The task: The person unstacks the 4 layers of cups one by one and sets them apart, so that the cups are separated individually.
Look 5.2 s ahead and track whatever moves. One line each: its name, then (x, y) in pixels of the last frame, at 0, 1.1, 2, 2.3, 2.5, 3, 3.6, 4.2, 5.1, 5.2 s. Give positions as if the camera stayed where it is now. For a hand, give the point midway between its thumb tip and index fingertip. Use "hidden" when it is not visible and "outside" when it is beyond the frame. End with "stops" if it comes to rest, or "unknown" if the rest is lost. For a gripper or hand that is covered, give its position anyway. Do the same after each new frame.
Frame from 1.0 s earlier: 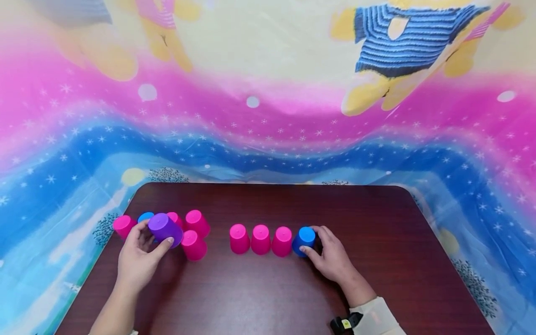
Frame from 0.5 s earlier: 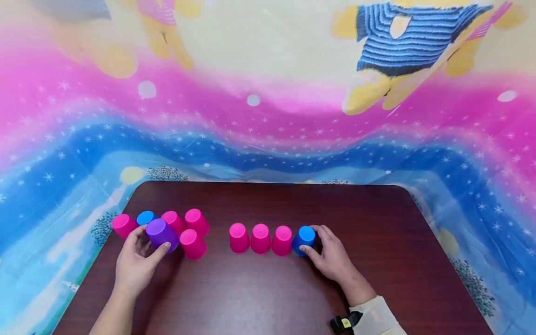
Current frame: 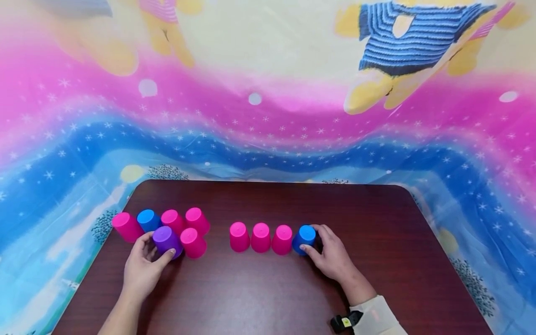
left hand: (165, 242) (168, 245) (164, 234) (167, 228) (171, 225) (186, 222) (205, 220) (225, 221) (243, 232) (243, 232)

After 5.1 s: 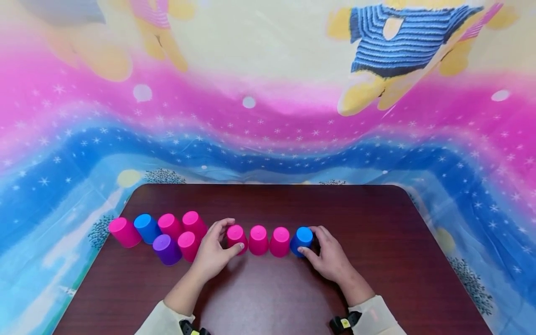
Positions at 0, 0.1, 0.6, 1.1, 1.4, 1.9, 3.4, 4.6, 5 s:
pink plastic cup: (237, 239) (237, 239) (237, 239) (236, 238) (235, 235) (231, 233) (192, 228) (157, 234) (149, 237)
left hand: (240, 234) (240, 234) (241, 235) (240, 234) (238, 231) (234, 229) (192, 221) (159, 226) (149, 228)

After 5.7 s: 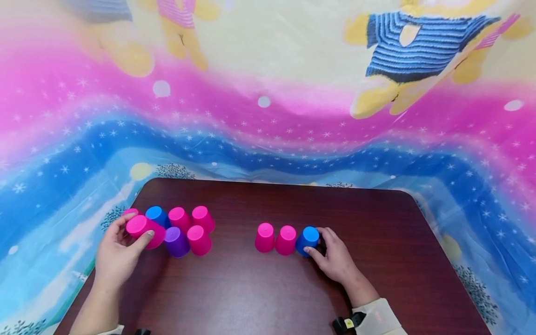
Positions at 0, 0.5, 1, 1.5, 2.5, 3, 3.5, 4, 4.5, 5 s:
pink plastic cup: (145, 232) (144, 236) (150, 241) stops
left hand: (144, 222) (142, 229) (149, 234) (152, 235) (147, 230) (149, 221) (179, 220) (221, 222) (247, 227) (258, 228)

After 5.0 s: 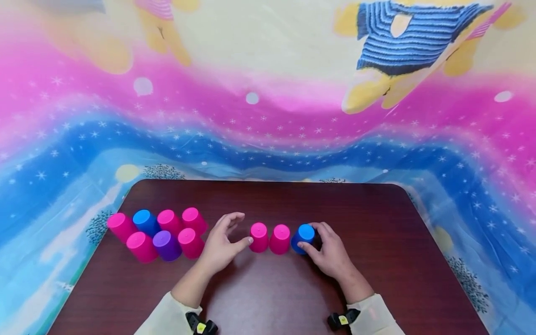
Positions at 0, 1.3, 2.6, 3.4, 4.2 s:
pink plastic cup: (259, 237) (257, 237) (229, 227) (176, 225) (151, 230)
left hand: (251, 229) (264, 234) (233, 223) (175, 218) (149, 223)

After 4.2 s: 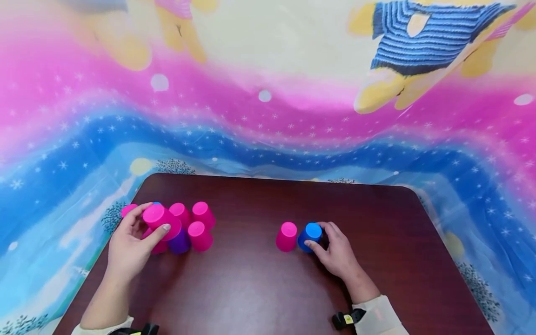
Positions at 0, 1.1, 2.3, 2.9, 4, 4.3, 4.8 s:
pink plastic cup: (162, 222) (120, 223) (128, 236) stops
left hand: (161, 215) (119, 218) (126, 228) (128, 231) (121, 221) (121, 216) (152, 210)

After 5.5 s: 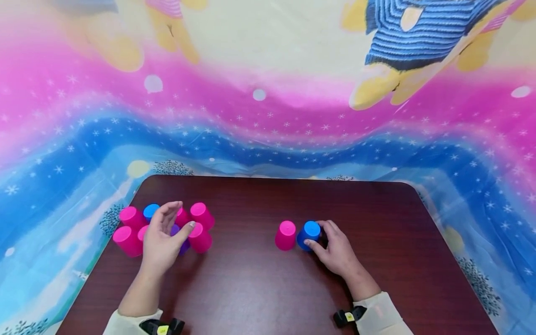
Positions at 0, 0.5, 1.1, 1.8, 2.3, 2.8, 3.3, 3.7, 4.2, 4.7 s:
pink plastic cup: (286, 235) (286, 235) (286, 235) (286, 235) (286, 235) (287, 235) (282, 234) (268, 233) (252, 237) (238, 246)
left hand: (187, 213) (211, 218) (240, 227) (267, 231) (282, 232) (290, 232) (287, 232) (272, 231) (255, 236) (240, 245)

